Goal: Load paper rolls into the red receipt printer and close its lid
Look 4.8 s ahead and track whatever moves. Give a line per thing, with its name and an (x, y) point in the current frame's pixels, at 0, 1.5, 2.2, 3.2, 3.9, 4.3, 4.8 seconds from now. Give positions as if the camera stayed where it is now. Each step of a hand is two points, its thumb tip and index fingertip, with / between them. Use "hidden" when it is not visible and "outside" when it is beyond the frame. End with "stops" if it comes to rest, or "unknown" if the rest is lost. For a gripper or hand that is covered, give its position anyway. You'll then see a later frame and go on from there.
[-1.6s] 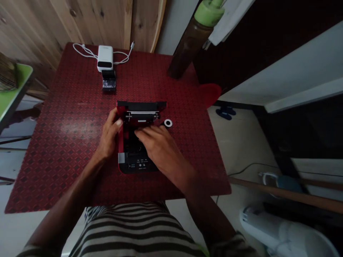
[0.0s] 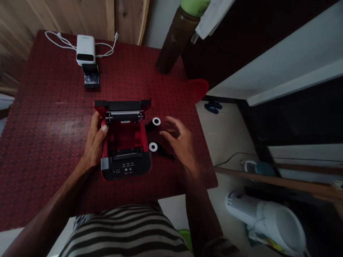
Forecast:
black paper roll with white end: (155, 123) (123, 143) hidden hidden hidden (124, 141) (124, 141)
left hand: (107, 123)/(113, 109) (99, 127)/(97, 115) (109, 144)/(96, 121) (106, 158)/(101, 138) (106, 160)/(103, 138) (108, 159)/(105, 138) (118, 173)/(101, 137)
right hand: (160, 132)/(161, 122) (133, 139)/(114, 142) (137, 163)/(128, 161) (138, 172)/(143, 153) (138, 171)/(145, 155) (138, 169)/(143, 154) (141, 146)/(129, 139)

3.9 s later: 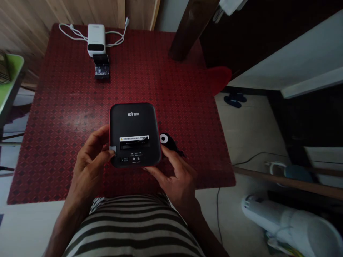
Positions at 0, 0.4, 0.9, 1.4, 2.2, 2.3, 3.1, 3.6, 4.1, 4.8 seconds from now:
black paper roll with white end: hidden (133, 130) (133, 130) (129, 129) (163, 115) stops
black paper roll with white end: (163, 139) (163, 139) (163, 139) (163, 139) (163, 139) (163, 139) (169, 139) (133, 130) (133, 131) (130, 133)
left hand: (115, 149)/(112, 127) (116, 148)/(113, 127) (126, 162)/(110, 126) (137, 164)/(111, 128) (136, 163)/(111, 128) (136, 163)/(111, 128) (134, 162)/(111, 126) (136, 163)/(112, 128) (137, 164)/(112, 128) (132, 165)/(111, 129)
right hand: (147, 161)/(154, 145) (146, 160)/(152, 144) (150, 135)/(138, 128) (132, 124)/(126, 127) (158, 119)/(163, 114) (156, 120)/(161, 116) (171, 145)/(166, 135) (143, 131)/(136, 132) (138, 125)/(132, 129) (133, 142)/(130, 150)

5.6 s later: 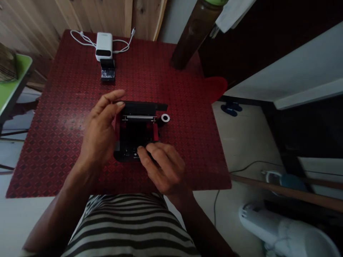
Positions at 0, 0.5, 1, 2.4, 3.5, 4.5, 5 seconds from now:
black paper roll with white end: (137, 134) hidden hidden hidden (130, 125) (162, 139) (163, 139)
left hand: (124, 102)/(123, 96) (121, 125)/(112, 103) unknown
right hand: (144, 151)/(136, 152) (147, 148)/(139, 151) (143, 149)/(137, 150) (149, 158)/(154, 145) (134, 126)/(127, 128) (165, 150)/(162, 133) (160, 123)/(161, 115)

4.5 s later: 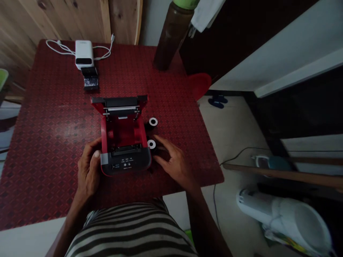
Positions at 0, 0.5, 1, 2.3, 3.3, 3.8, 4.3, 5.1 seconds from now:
black paper roll with white end: (152, 124) (152, 123) (142, 148) (120, 136) hidden hidden hidden hidden
left hand: (98, 148)/(104, 139) (98, 149)/(104, 139) (99, 149)/(106, 141) (88, 143)/(98, 134) (110, 142)/(105, 128) (107, 143)/(104, 128) (106, 154)/(103, 134) (108, 152)/(104, 133)
right hand: (157, 154)/(151, 138) (149, 128)/(149, 120) (145, 153)/(141, 139) (129, 148)/(116, 156) (133, 159)/(127, 153) unknown

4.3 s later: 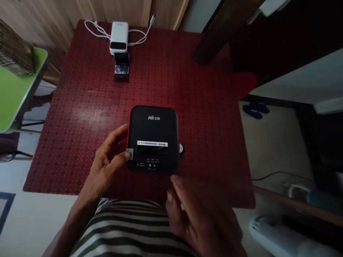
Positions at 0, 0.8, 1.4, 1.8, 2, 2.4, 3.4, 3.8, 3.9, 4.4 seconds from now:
red and black receipt printer: (153, 139) (153, 140) (152, 136) (150, 134) (149, 135) (150, 134) (148, 134) (147, 133) (148, 133) (152, 134)
black paper roll with white end: hidden hidden (149, 133) (144, 131) (143, 133) (145, 131) (185, 121) stops
black paper roll with white end: (181, 149) (181, 149) (181, 149) (181, 149) (181, 149) (181, 149) (181, 149) (181, 149) (184, 150) (156, 139)
left hand: (132, 149)/(130, 126) (133, 147)/(130, 125) (128, 145)/(128, 125) (124, 129)/(130, 125) (123, 128)/(130, 125) (122, 128)/(129, 125) (124, 129)/(128, 128) stops
right hand: (177, 198)/(173, 193) (165, 172)/(172, 159) (180, 154)/(172, 144) (149, 122)/(140, 123) (150, 123)/(140, 124) (149, 126)/(142, 125) (179, 131)/(187, 117) (175, 153)/(174, 143) (178, 153)/(177, 143) (162, 140)/(150, 134)

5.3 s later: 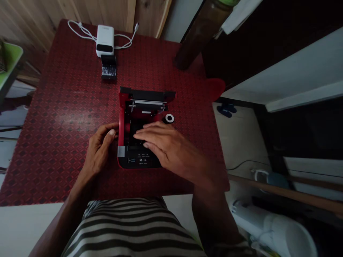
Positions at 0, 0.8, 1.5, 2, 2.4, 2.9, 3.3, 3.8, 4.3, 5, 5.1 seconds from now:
black paper roll with white end: (139, 133) (143, 136) (143, 136) (143, 136) (143, 136) (143, 136) (143, 136) (136, 133) (171, 136) (163, 140) (164, 140)
left hand: (116, 128)/(121, 127) (112, 83)/(119, 98) (128, 136)/(119, 117) (121, 142)/(117, 126) (124, 144)/(121, 127) (124, 144)/(120, 126) (123, 146)/(121, 128) (128, 165)/(121, 128) (129, 164)/(120, 127) stops
right hand: (144, 138)/(128, 141) (147, 143)/(138, 148) (144, 151)/(141, 149) (155, 161)/(164, 141) (147, 163)/(157, 144) (147, 161)/(156, 145) (165, 161)/(171, 138) (135, 129)/(131, 133) (172, 138)/(166, 132) (164, 149)/(160, 135) (170, 151)/(165, 135)

